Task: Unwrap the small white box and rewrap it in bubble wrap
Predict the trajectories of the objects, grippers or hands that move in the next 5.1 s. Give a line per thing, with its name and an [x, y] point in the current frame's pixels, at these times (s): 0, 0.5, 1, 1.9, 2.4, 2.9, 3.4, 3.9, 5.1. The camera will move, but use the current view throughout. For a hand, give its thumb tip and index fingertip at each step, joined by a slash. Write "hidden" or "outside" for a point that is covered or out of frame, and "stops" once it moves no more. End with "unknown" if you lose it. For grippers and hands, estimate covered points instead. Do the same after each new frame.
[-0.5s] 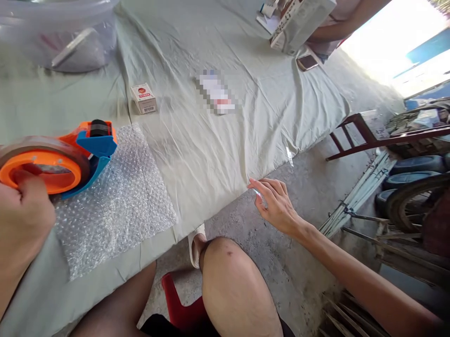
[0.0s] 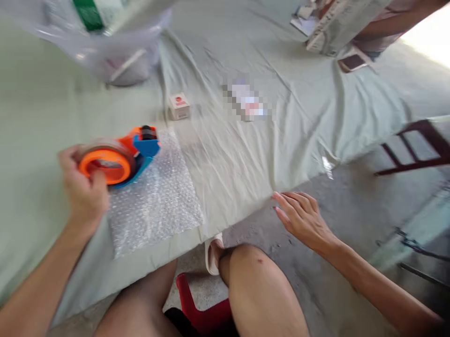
orange and blue tape dispenser: [118, 159] [136, 158] [133, 164] [133, 164] [132, 161] [137, 159] [136, 152] [141, 153] [144, 164]
strip of clear tape: [277, 200] hidden hidden hidden hidden hidden hidden [246, 212] hidden
left hand: [100, 168]/[82, 149] [107, 166]/[98, 143] [129, 170]/[103, 145] [127, 175]/[116, 148] [136, 185]/[108, 140] [133, 177]/[121, 152] [140, 174]/[126, 160] [142, 177]/[127, 164] [127, 180]/[114, 151]
right hand: [278, 207]/[271, 195] [218, 173]/[207, 148] [97, 160]/[109, 156] [133, 177]/[120, 155] [142, 163]/[126, 147] [139, 160]/[127, 141] [120, 153]/[106, 125] [118, 154]/[121, 132] [189, 146]/[183, 147]

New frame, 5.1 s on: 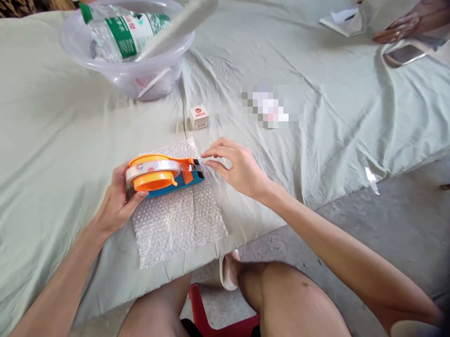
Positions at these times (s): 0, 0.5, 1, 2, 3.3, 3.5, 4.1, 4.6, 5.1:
left hand: [148, 190]/[138, 163] [151, 193]/[137, 172] [149, 192]/[139, 168] [150, 192]/[138, 161] [152, 190]/[140, 161] [154, 191]/[142, 160] [152, 189]/[139, 158] [153, 190]/[133, 155] [153, 188]/[133, 151]
right hand: [207, 158]/[201, 159] [201, 171]/[195, 169] [200, 165]/[202, 165] [203, 160]/[207, 165] [216, 126]/[228, 138] [226, 113]/[238, 127] [211, 151]/[215, 148] [203, 155]/[211, 158] [197, 154]/[203, 136]

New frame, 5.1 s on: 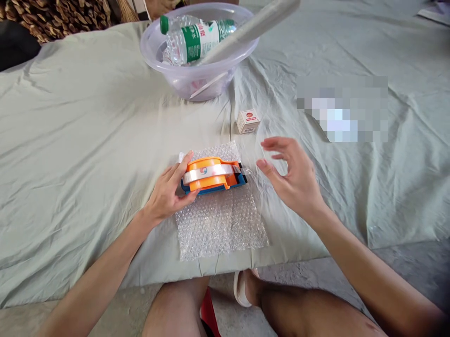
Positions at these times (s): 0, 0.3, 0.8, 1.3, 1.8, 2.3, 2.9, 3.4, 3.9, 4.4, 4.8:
orange and blue tape dispenser: [212, 175] [209, 176] [207, 176] [207, 174] [212, 175] [212, 173] [293, 68] [271, 86] [278, 89] stops
left hand: [200, 187]/[194, 150] [199, 187]/[194, 150] [198, 187]/[194, 152] [199, 189]/[196, 155] [199, 189]/[194, 159] [201, 192]/[189, 150] [202, 188]/[194, 156] [203, 189]/[196, 158] [193, 179]/[198, 166] [197, 185]/[204, 174] [198, 189]/[210, 173]
right hand: [251, 161]/[257, 144] [205, 192]/[192, 159] [207, 170]/[197, 175] [220, 170]/[215, 170] [246, 158]/[240, 135] [219, 185]/[214, 161] [286, 92]/[308, 60] [276, 99]/[274, 83] outside [375, 266]/[367, 270] [395, 272]/[360, 262]

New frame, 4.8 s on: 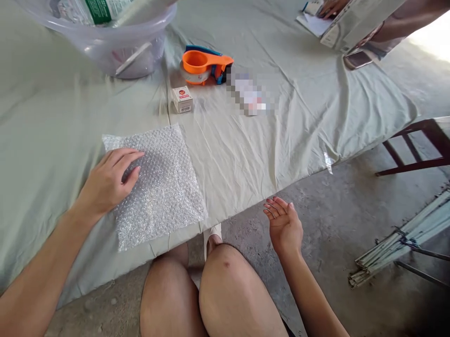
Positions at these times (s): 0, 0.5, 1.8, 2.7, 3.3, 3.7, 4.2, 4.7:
small white box with red logo: [182, 99] [182, 99] [148, 170] [153, 161] [154, 162] [154, 162] hidden hidden
bubble wrap sheet: [156, 185] [156, 185] [156, 185] [156, 185] [155, 177] [155, 176] [147, 174] [152, 175]
left hand: [140, 171]/[149, 152] [139, 166]/[147, 154] [125, 162]/[134, 142] [129, 193]/[103, 174] [128, 183]/[120, 182] [133, 160]/[130, 178] [139, 158]/[148, 166] [154, 161]/[125, 145]
right hand: [288, 199]/[274, 201] [275, 199]/[266, 202] [155, 178]/[135, 169] [160, 172]/[139, 154] [186, 155]/[187, 139] [174, 156]/[180, 157] [159, 164]/[146, 168] [154, 155]/[160, 138]

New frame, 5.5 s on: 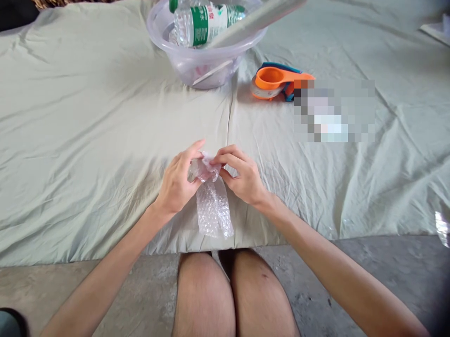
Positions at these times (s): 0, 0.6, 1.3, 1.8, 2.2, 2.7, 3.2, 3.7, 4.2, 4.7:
bubble wrap sheet: [212, 189] [214, 188] [204, 159] [204, 162] [207, 167] [208, 171] [206, 170] [207, 168] stops
left hand: [207, 168]/[209, 152] [197, 183]/[214, 167] [208, 154]/[197, 141] [203, 150]/[206, 154] [217, 175]/[211, 150] [225, 186]/[217, 148] [194, 166]/[207, 152] [202, 166]/[202, 160] [207, 162]/[213, 156] [209, 165]/[211, 161]
right hand: [217, 165]/[210, 166] [220, 174]/[206, 170] [214, 163]/[215, 163] [218, 161]/[204, 155] [214, 162]/[207, 161] [216, 164]/[211, 166] [217, 166]/[214, 165] [217, 167]/[217, 165] [216, 168]/[220, 166] [214, 167]/[214, 156]

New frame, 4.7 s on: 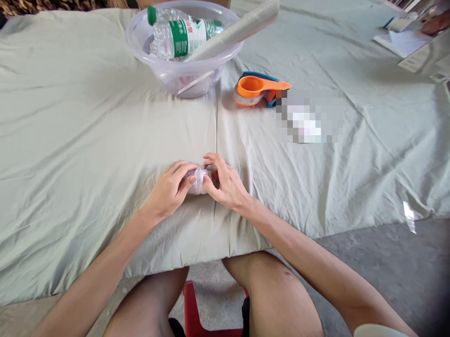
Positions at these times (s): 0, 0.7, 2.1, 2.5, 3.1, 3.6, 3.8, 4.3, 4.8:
strip of clear tape: hidden hidden hidden hidden hidden [342, 254] [344, 252] [312, 201] [197, 131]
left hand: [197, 177]/[200, 170] [199, 187]/[198, 181] [196, 187]/[201, 182] [193, 191]/[198, 183] [192, 189]/[197, 182] [193, 189]/[200, 183] [193, 187]/[198, 183] [201, 186]/[204, 188] [200, 185]/[205, 187]
right hand: [202, 177]/[202, 165] [205, 188]/[197, 175] [294, 261]/[279, 258] [306, 244]/[329, 246] [327, 248]/[323, 247] [338, 252]/[327, 248] [366, 259]/[352, 257] [294, 192]/[303, 184] [199, 135]/[189, 131]

